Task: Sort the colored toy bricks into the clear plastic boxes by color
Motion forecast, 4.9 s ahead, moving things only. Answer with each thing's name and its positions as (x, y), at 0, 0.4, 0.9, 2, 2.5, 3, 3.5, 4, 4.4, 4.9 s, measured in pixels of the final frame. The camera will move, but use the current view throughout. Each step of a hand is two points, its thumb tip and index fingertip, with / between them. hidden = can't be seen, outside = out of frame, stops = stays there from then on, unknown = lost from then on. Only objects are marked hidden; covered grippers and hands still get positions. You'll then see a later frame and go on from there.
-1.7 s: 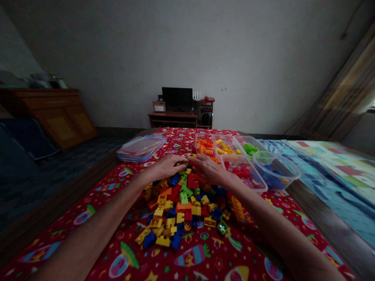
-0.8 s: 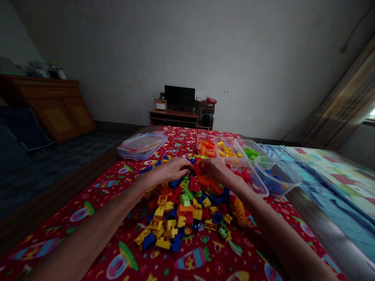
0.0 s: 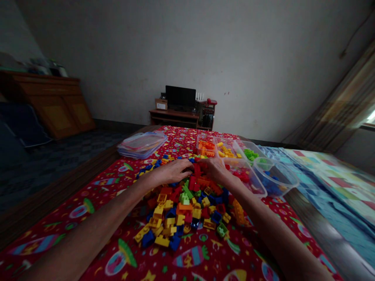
long red brick: (197, 169) (197, 169) (197, 167) (236, 157) hidden hidden hidden hidden hidden hidden
red square brick: (194, 184) (194, 184) (194, 184) (195, 182) (192, 170) (195, 166) hidden hidden hidden hidden
left hand: (191, 172)/(194, 173) (191, 175)/(196, 172) (192, 172)/(195, 171) (198, 190)/(203, 178) (193, 177)/(202, 158) (197, 175)/(201, 148) (203, 165)/(197, 146) (198, 157)/(199, 149) (195, 162)/(196, 159) (187, 168)/(188, 161)
right hand: (205, 168)/(197, 167) (211, 151)/(209, 153) (200, 160)/(197, 161) (242, 160)/(241, 160) (225, 157)/(222, 156) (204, 166)/(199, 165) (226, 154)/(222, 150) (207, 157)/(211, 159) (233, 152)/(237, 155) (218, 156)/(218, 160)

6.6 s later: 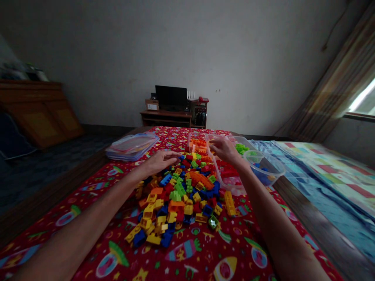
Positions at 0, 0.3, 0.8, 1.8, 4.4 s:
left hand: (180, 161)/(182, 158) (180, 172)/(185, 167) (175, 166)/(183, 164) (178, 166)/(184, 165) (137, 172)/(141, 166)
right hand: (211, 147)/(208, 149) (195, 170)/(191, 165) (195, 170)/(183, 165) (199, 159)/(192, 156) (203, 150)/(200, 155)

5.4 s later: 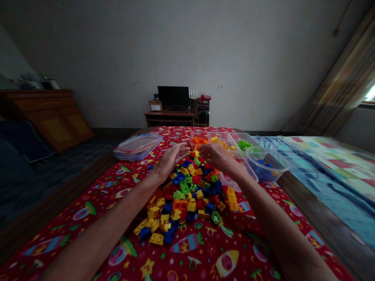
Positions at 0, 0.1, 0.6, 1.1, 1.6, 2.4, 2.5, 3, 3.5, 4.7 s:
left hand: (181, 146)/(187, 145) (179, 150)/(183, 150) (183, 169)/(185, 168) (176, 159)/(176, 153) (181, 160)/(184, 153) (161, 177)/(168, 173) (161, 176)/(168, 172) (163, 171)/(172, 167) (165, 170)/(173, 167) (170, 170)/(176, 163)
right hand: (205, 156)/(200, 159) (203, 157)/(200, 162) (193, 167)/(192, 169) (198, 159)/(193, 157) (195, 157)/(194, 157) (229, 141)/(228, 140) (228, 142)/(227, 141) (228, 146)/(223, 143) (229, 142)/(227, 140) (193, 165)/(192, 170)

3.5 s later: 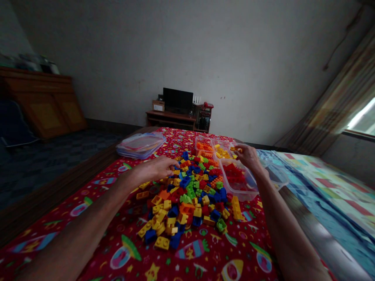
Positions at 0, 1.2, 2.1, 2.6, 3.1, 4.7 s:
small yellow brick: hidden hidden hidden (180, 164) (193, 168) hidden
left hand: (172, 172)/(179, 169) (177, 172)/(183, 166) (177, 176)/(183, 173) (182, 171)/(186, 165) (197, 168)/(190, 165) (183, 174)/(187, 173)
right hand: (235, 151)/(233, 149) (201, 169)/(199, 175) (207, 176)/(204, 177) (203, 177)/(197, 177) (189, 175)/(186, 168) (217, 168)/(211, 170)

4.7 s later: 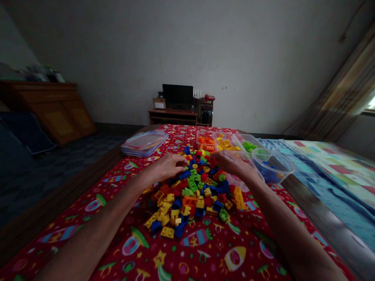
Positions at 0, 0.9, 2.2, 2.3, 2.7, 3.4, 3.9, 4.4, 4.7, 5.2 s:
small yellow brick: hidden hidden (208, 161) (215, 158) (239, 148) hidden hidden hidden hidden hidden
left hand: (184, 169)/(188, 167) (179, 179)/(186, 180) (200, 160)/(199, 152) (198, 157)/(198, 155) (180, 161)/(181, 160) (185, 173)/(188, 171) (192, 175)/(195, 169) (194, 171)/(196, 159) (197, 162)/(196, 153) (199, 160)/(188, 145)
right hand: (218, 161)/(212, 163) (218, 148)/(214, 146) (199, 162)/(198, 163) (207, 156)/(206, 159) (240, 150)/(237, 148) (196, 177)/(189, 177) (201, 173)/(198, 168) (204, 167)/(200, 164) (194, 173)/(185, 160) (198, 165)/(194, 162)

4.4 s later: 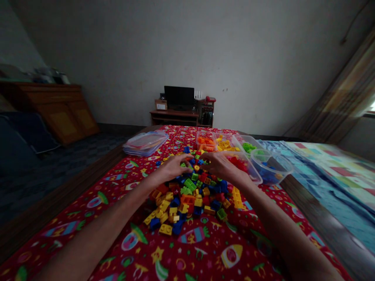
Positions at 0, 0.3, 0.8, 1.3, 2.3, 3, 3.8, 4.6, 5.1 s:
green brick: hidden (195, 164) (199, 162) (249, 132) hidden hidden hidden hidden hidden
left hand: (193, 171)/(195, 159) (195, 161)/(195, 153) (197, 159)/(187, 145) (187, 152)/(187, 147) (169, 168)/(177, 163) (185, 171)/(189, 163) (205, 182)/(210, 174) (200, 182)/(205, 178) (192, 169)/(195, 164)
right hand: (202, 167)/(199, 164) (192, 172)/(184, 159) (197, 164)/(192, 161) (248, 135)/(248, 132) (202, 165)/(197, 165) (192, 170)/(188, 164) unknown

